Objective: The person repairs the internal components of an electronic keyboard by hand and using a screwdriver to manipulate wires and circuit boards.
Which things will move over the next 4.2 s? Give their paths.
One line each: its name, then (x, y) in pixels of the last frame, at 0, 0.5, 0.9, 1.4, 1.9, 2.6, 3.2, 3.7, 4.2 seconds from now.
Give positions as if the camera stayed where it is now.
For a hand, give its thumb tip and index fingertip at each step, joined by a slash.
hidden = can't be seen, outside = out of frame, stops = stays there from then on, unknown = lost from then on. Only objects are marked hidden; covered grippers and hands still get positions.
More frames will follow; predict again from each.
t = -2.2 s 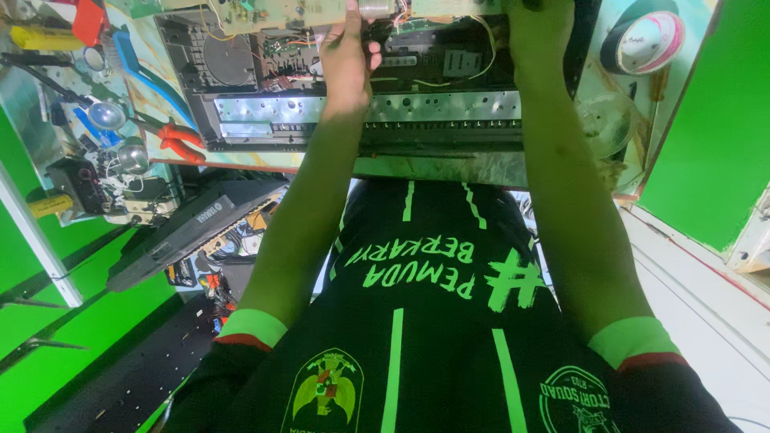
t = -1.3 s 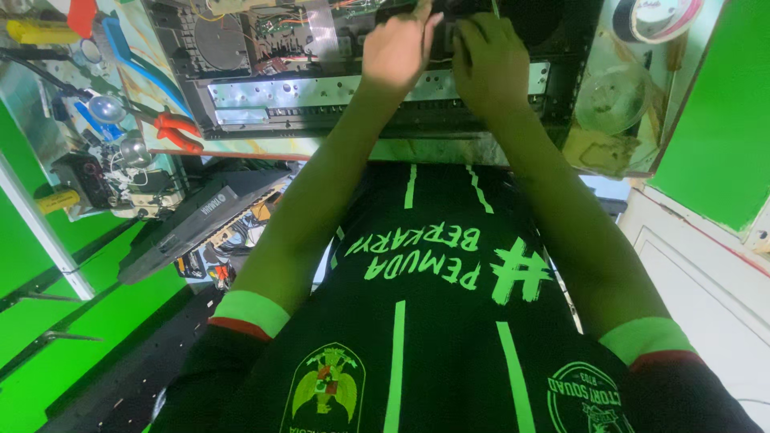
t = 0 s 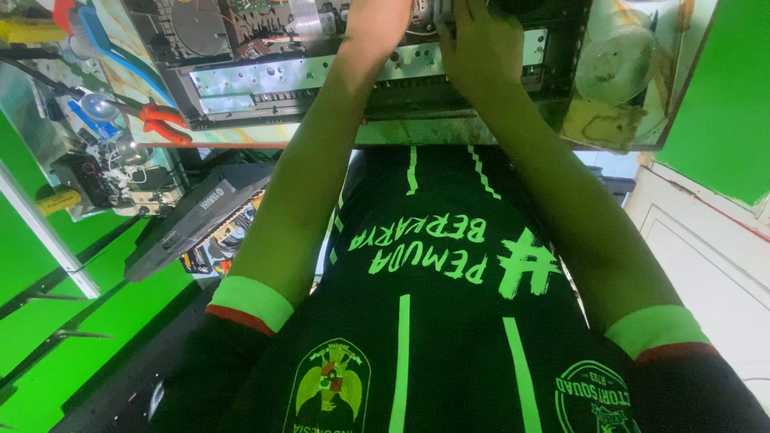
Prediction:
orange and black screwdriver: hidden hidden hidden hidden hidden (315, 129) (315, 129) (330, 118) hidden
right hand: (445, 28)/outside (433, 25)/outside (430, 25)/outside (436, 26)/outside (436, 32)/(435, 1) (491, 80)/(491, 79) (442, 121)/(440, 108) (447, 122)/(440, 108) (438, 119)/(443, 100)

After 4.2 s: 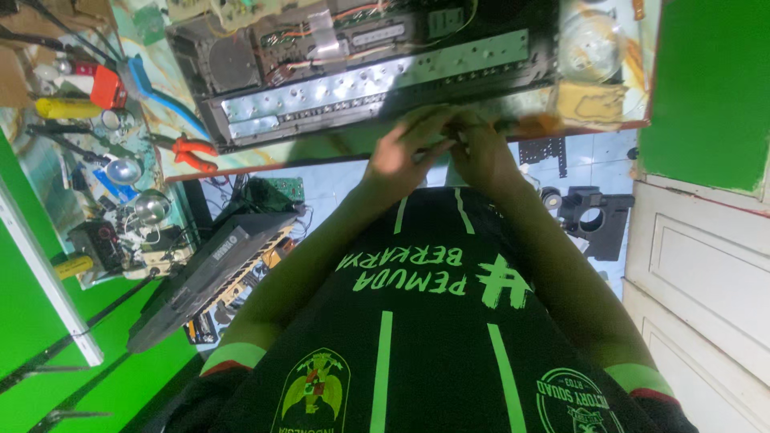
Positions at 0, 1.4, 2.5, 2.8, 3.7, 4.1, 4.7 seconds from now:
orange and black screwdriver: hidden (567, 149) (575, 148) (580, 149) (488, 168) (468, 172) (486, 152)
left hand: (446, 144)/(444, 113) (460, 79)/(464, 74) (466, 75)/(467, 69) (447, 89)/(448, 86) (356, 72)/(368, 66) (342, 78)/(358, 61) (348, 89)/(354, 72)
right hand: (448, 136)/(450, 119) (505, 94)/(501, 83) (505, 91)/(509, 84) (510, 87)/(506, 76) (399, 108)/(400, 98) (384, 106)/(386, 94) (383, 104)/(382, 95)

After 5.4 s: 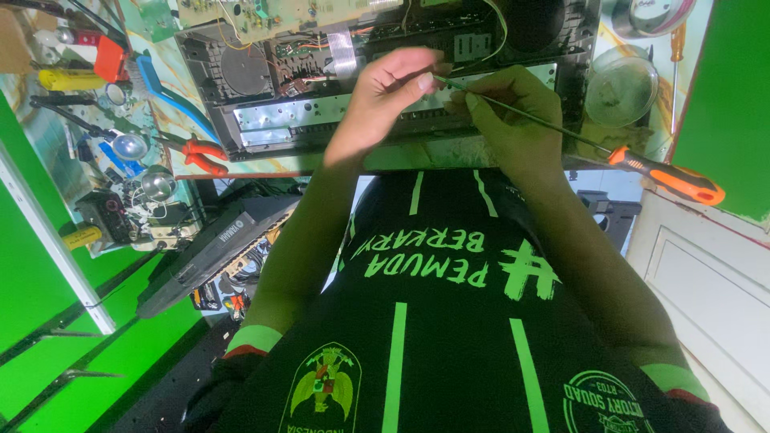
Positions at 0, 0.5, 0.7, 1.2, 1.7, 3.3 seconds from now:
orange and black screwdriver: (626, 159) (637, 164) (640, 163) (586, 135) (556, 136) (525, 112)
small metal screw: (438, 78) (463, 68) (484, 59) (490, 29) hidden hidden
left hand: (427, 82)/(435, 57) (428, 55)/(433, 39) (441, 51)/(445, 39) (460, 52)/(464, 26) (461, 58)/(463, 24) unknown
right hand: (473, 100)/(475, 90) (495, 93)/(498, 88) (514, 83)/(515, 78) (507, 54)/(509, 45) (494, 49)/(499, 40) (491, 10)/(496, 5)

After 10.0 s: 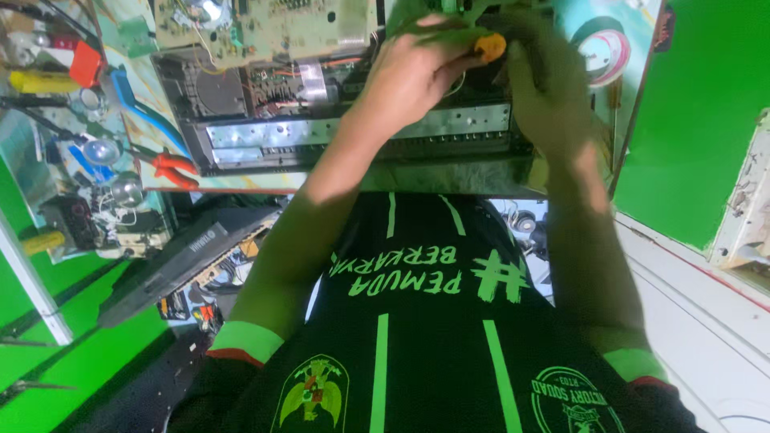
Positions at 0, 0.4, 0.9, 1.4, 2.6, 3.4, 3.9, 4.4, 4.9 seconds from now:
orange and black screwdriver: (487, 48) (474, 37) (467, 38) (480, 44) (473, 59) (465, 46) (468, 47) (471, 48) (345, 82)
right hand: (511, 57)/(503, 26) (483, 49)/(480, 37) (484, 54)/(480, 37) (476, 63)/(481, 31) (450, 64)/(455, 39) (474, 58)/(472, 53) (470, 50)/(477, 57) (472, 59)/(485, 64) (482, 108)/(478, 88)

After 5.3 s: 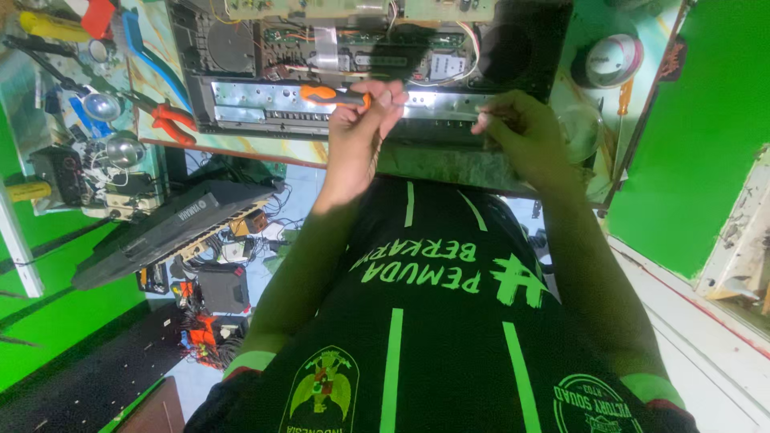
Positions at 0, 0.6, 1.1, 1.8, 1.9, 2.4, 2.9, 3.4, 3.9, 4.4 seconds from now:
orange and black screwdriver: (355, 99) (341, 77) (394, 73) (475, 98) (485, 90) (516, 99) (519, 96) (521, 90) (533, 82) (550, 101)
left hand: (382, 94)/(386, 83) (366, 98)/(377, 97) (376, 101)/(374, 104) (466, 110)/(461, 117) (478, 104)/(476, 111) (504, 105)/(498, 109) (507, 107)/(502, 112) (506, 103)/(507, 102) (523, 89)/(512, 107) (538, 87)/(539, 93)
right hand: (486, 119)/(484, 114) (467, 123)/(465, 145) (437, 135)/(437, 138) (529, 127)/(534, 116) (537, 122)/(543, 111) (526, 107)/(528, 103) (528, 113)/(533, 104) (523, 105)/(532, 93) (528, 93)/(535, 89) (547, 97)/(555, 87)

